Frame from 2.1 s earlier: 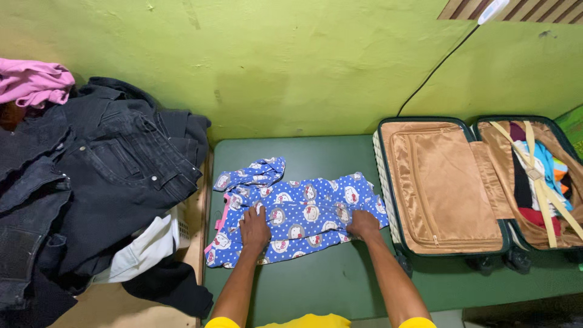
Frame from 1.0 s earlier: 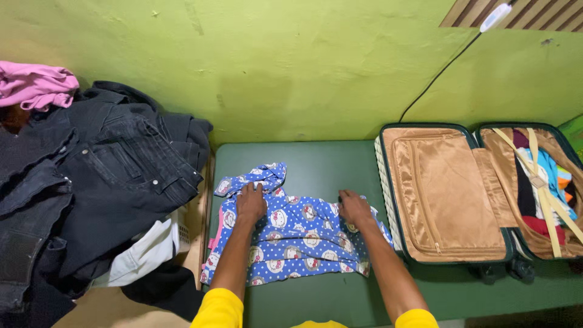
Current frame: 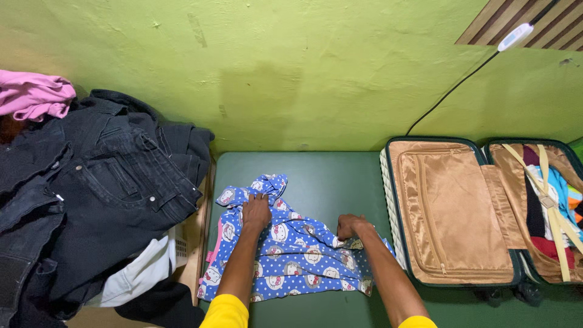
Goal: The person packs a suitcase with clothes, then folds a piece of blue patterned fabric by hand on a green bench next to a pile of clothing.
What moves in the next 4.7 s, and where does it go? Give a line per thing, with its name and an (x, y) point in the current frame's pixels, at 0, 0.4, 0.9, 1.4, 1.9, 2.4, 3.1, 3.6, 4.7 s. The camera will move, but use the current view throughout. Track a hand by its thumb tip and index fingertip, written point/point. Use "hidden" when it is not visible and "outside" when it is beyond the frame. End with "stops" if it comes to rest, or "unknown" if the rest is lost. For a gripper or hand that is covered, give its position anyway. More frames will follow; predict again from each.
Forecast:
blue patterned shirt: (293, 251) (293, 247) (296, 246) (296, 241) (295, 239) (299, 235) (297, 234) (295, 235) (292, 232)
left hand: (264, 209)/(265, 199) (259, 196)/(254, 187) (238, 178)/(236, 176) (258, 185)/(238, 168) (265, 213)/(265, 195) (261, 210)/(255, 190) (256, 208)/(246, 186) (257, 205)/(249, 189) (248, 193)/(243, 178)
right hand: (342, 239)/(342, 236) (351, 208)/(351, 206) (354, 204)/(345, 191) (354, 193)/(354, 185) (347, 206)/(345, 199) (366, 185)/(365, 169) (367, 178)/(363, 166) (358, 202)/(358, 198) (340, 193)/(330, 172)

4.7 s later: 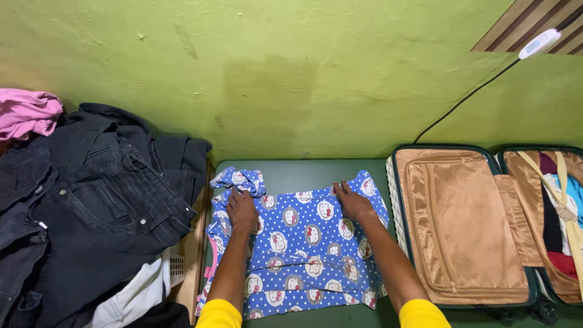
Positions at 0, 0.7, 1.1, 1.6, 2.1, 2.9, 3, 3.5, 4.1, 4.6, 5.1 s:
blue patterned shirt: (296, 248) (299, 251) (305, 230) (306, 233) (306, 246) (301, 249) (302, 248) (300, 248) (300, 245) (297, 240) (296, 238)
left hand: (250, 206)/(245, 190) (242, 200)/(239, 189) (243, 180)/(237, 167) (241, 191)/(240, 171) (239, 219)/(233, 205) (247, 245)/(241, 233) (249, 247)/(243, 232) (249, 219)/(246, 211) (243, 216)/(243, 211) (251, 217)/(251, 208) (265, 222)/(260, 208)
right hand: (347, 207)/(336, 184) (363, 203)/(361, 194) (371, 186)/(371, 178) (374, 201)/(376, 192) (384, 220)/(382, 214) (384, 259)/(380, 241) (383, 255)/(380, 241) (376, 231)/(373, 209) (383, 218)/(386, 215) (364, 220)/(364, 201) (355, 223)/(364, 203)

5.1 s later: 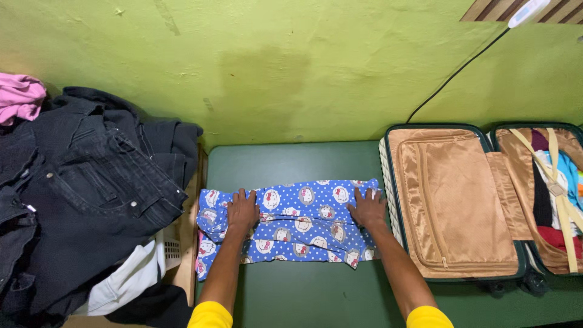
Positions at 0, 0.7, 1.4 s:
left hand: (258, 207)/(253, 194) (250, 204)/(252, 196) (246, 206)/(243, 195)
right hand: (347, 206)/(357, 187) (365, 202)/(359, 195) (376, 191)/(377, 192)

